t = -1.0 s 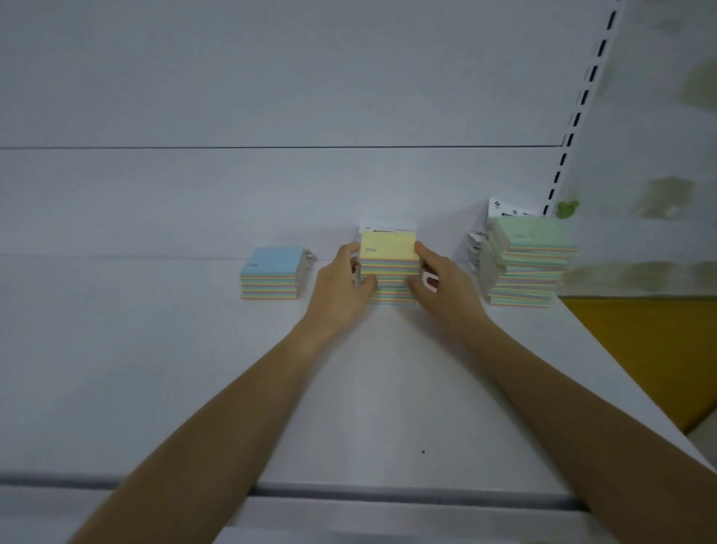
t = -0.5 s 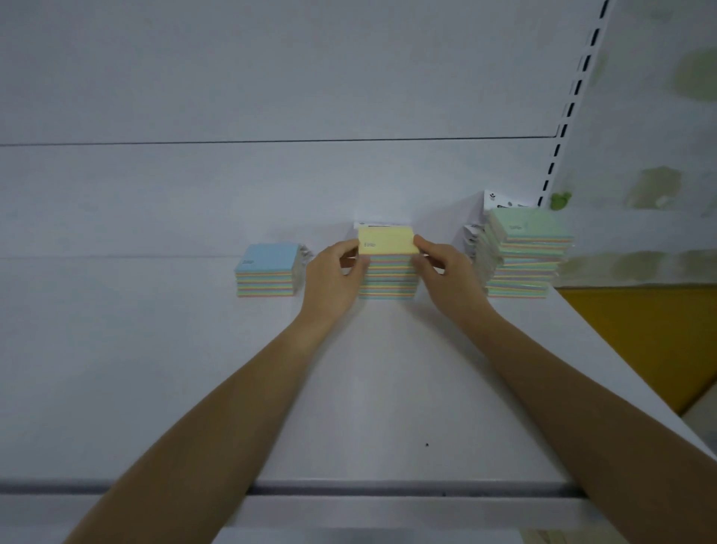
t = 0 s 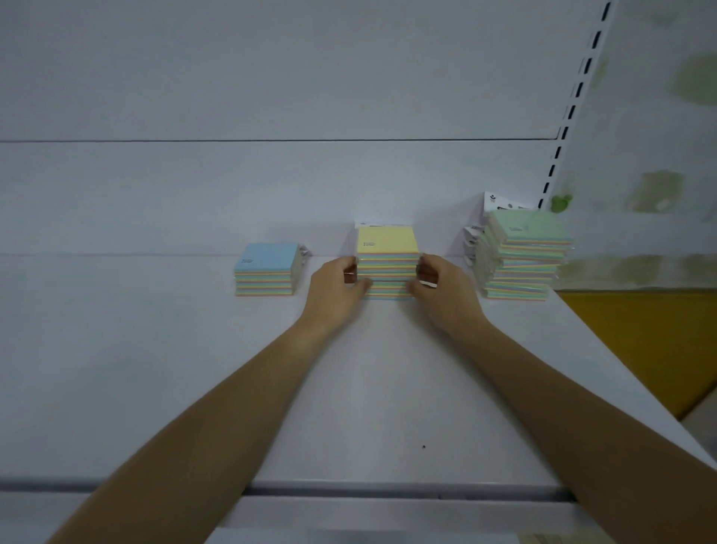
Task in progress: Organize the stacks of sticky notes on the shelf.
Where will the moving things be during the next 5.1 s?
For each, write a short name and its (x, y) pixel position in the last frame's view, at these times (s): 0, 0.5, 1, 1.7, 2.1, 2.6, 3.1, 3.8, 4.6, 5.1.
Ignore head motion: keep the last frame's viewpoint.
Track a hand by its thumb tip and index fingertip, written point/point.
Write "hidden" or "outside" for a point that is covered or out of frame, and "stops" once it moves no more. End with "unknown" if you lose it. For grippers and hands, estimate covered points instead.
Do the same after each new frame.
left hand: (366, 277)/(365, 261) (379, 290)/(366, 260) (369, 278)/(364, 258) (367, 288)/(368, 265) (372, 286)/(356, 259) (363, 266)/(364, 248) (463, 263)/(451, 233) (495, 292)/(485, 286) (497, 274)/(478, 261) (498, 265)/(488, 252)
right hand: (412, 283)/(406, 259) (409, 290)/(410, 258) (409, 277)/(411, 258) (411, 288)/(413, 284) (413, 286)/(414, 287) (416, 264)/(410, 249) (563, 236)/(596, 200) (538, 292)/(543, 273) (545, 271)/(543, 263) (557, 268)/(551, 252)

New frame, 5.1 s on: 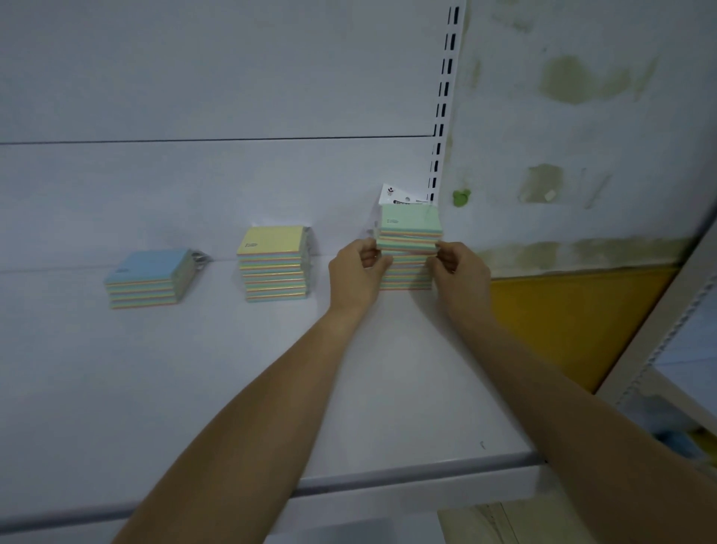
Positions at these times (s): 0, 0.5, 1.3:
left hand: (386, 258)/(378, 246) (380, 245)/(375, 231) (381, 232)/(373, 221)
right hand: (437, 257)/(435, 243) (439, 246)/(439, 228) (443, 235)/(440, 218)

